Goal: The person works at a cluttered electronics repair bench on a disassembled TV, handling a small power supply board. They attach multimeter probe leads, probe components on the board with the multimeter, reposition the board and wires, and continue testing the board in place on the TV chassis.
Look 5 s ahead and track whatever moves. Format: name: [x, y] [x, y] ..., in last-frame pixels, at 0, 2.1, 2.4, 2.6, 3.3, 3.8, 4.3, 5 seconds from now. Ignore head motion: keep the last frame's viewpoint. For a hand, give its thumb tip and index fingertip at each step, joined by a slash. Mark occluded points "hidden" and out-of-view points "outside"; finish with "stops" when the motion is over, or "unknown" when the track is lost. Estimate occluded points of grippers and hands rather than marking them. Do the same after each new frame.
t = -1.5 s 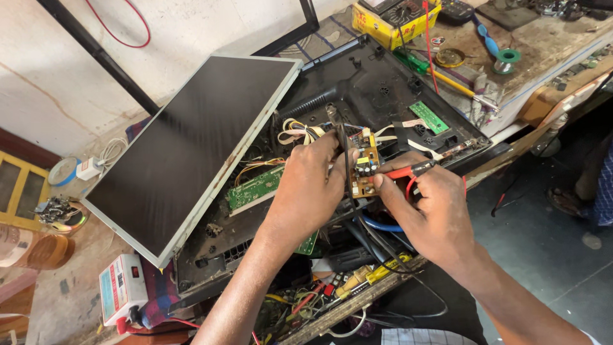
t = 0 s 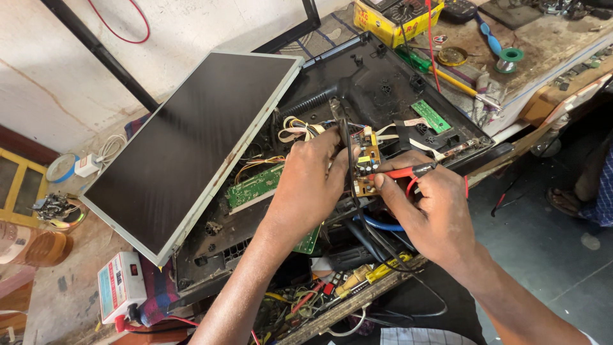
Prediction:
red multimeter probe: [404, 172] hidden hidden [522, 233] [494, 231] [421, 248] [432, 135] [402, 133]
black and grey multimeter probe: [343, 129] hidden [463, 228] [507, 239] [479, 231] [371, 250] [352, 188] [328, 147]
left hand: [352, 149]/[344, 154] outside outside outside outside/[305, 309] [375, 242]/[377, 210] [357, 188]/[344, 158] [338, 156]/[336, 144]

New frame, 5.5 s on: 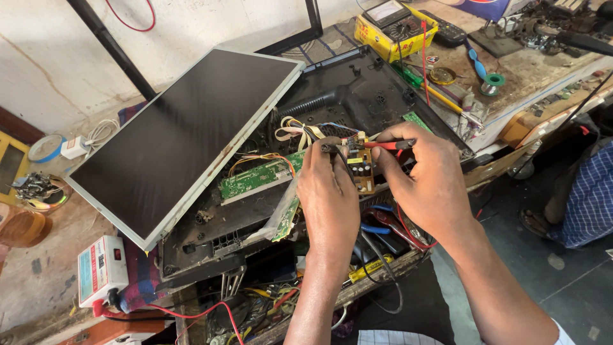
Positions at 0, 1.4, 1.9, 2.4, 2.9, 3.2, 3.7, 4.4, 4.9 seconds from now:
red multimeter probe: [388, 145] [378, 152] [375, 152] [382, 157] [597, 54] [451, 25] [426, 14] [403, 4] [395, 15]
right hand: [377, 151]/[380, 139] [372, 161]/[375, 147] [372, 162]/[373, 147] [376, 164]/[379, 146] [583, 11]/[565, 13] [435, 28]/[430, 29] [515, 139]/[499, 138] [413, 22]/[402, 21] [411, 29]/[398, 29]

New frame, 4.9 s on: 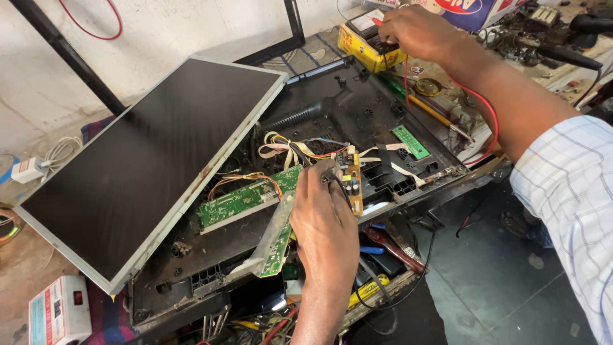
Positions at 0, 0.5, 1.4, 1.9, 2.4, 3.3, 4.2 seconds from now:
red multimeter probe: [380, 24] [449, 6] [377, 187] [368, 183] stops
right hand: [397, 38]/[383, 38] [428, 18]/[440, 16] [365, 191]/[366, 176] [358, 187]/[360, 172] stops

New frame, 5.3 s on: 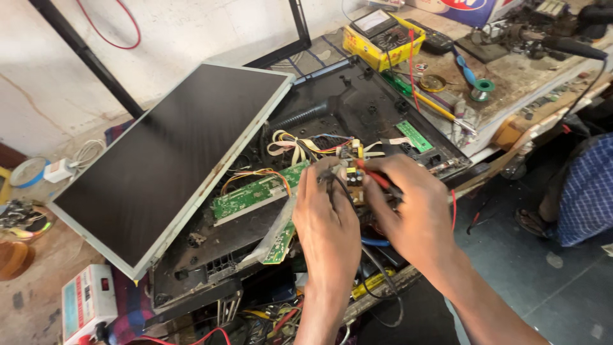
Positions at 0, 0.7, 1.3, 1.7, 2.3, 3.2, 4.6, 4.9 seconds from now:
red multimeter probe: [377, 178] [362, 168] [377, 152] [387, 158] [477, 11] [390, 5] hidden [469, 193]
black and grey multimeter probe: [328, 176] [303, 182] [289, 198] [310, 206] [307, 181] [317, 190] [321, 167] [329, 161]
left hand: [336, 180]/[334, 163] [312, 184]/[312, 178] [304, 196]/[307, 186] [338, 194]/[330, 186] [339, 175]/[337, 173] [346, 180]/[340, 165] [346, 175]/[338, 182] [350, 173]/[342, 180]
right hand: [368, 181]/[367, 164] [351, 208]/[356, 180] [381, 195]/[368, 164] [390, 197]/[380, 165] [452, 14]/[441, 16] [400, 39]/[391, 33] [485, 83]/[486, 67] [431, 182]/[439, 156]

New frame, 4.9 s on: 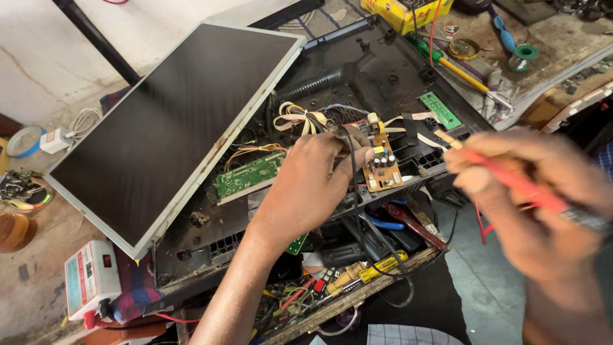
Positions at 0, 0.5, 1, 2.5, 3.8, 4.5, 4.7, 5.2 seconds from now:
red multimeter probe: [512, 180] [431, 191] [414, 193] [417, 195] [417, 156] [403, 156] [395, 156] [395, 155]
left hand: [369, 152]/[358, 158] [369, 149]/[354, 162] [369, 149]/[355, 162] [368, 153]/[354, 163] [371, 150]/[347, 170] [369, 153]/[346, 170] [367, 153]/[344, 170] [367, 152]/[349, 167]
right hand: [466, 166]/[479, 135] [394, 186]/[402, 173] [388, 191]/[388, 173] [390, 192]/[391, 176] [399, 167]/[422, 122] [397, 168]/[406, 126] [399, 173]/[399, 126] [398, 173]/[398, 127]

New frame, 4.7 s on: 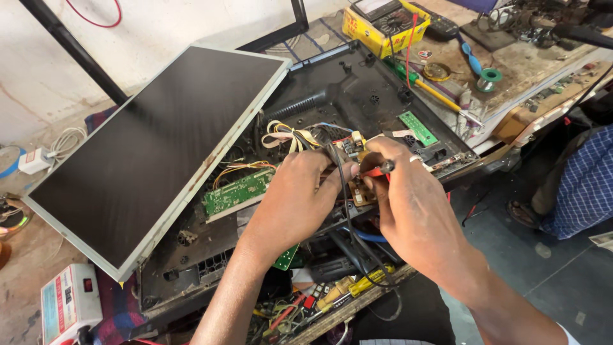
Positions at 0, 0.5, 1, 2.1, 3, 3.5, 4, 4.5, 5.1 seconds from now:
red multimeter probe: [377, 171] [378, 170] [424, 176] [354, 264] hidden hidden hidden hidden hidden
black and grey multimeter probe: [335, 155] [336, 155] [327, 160] [314, 275] hidden hidden hidden hidden hidden
small brown power supply board: [357, 171] [357, 170] [363, 170] [361, 169] [359, 161] [360, 147] [354, 134] stops
left hand: [352, 168]/[330, 185] [352, 168]/[335, 182] [353, 169]/[337, 179] [326, 299]/[326, 279] [404, 217]/[383, 205] [389, 186]/[362, 180] [379, 167]/[358, 157] [384, 169]/[356, 153] [380, 169]/[353, 158]
right hand: [382, 187]/[380, 143] [381, 187]/[379, 143] [402, 188]/[426, 151] [380, 276]/[358, 254] [358, 123]/[357, 115] [346, 118]/[357, 122] [343, 120]/[355, 118] [343, 121]/[356, 113] [339, 119]/[348, 115]

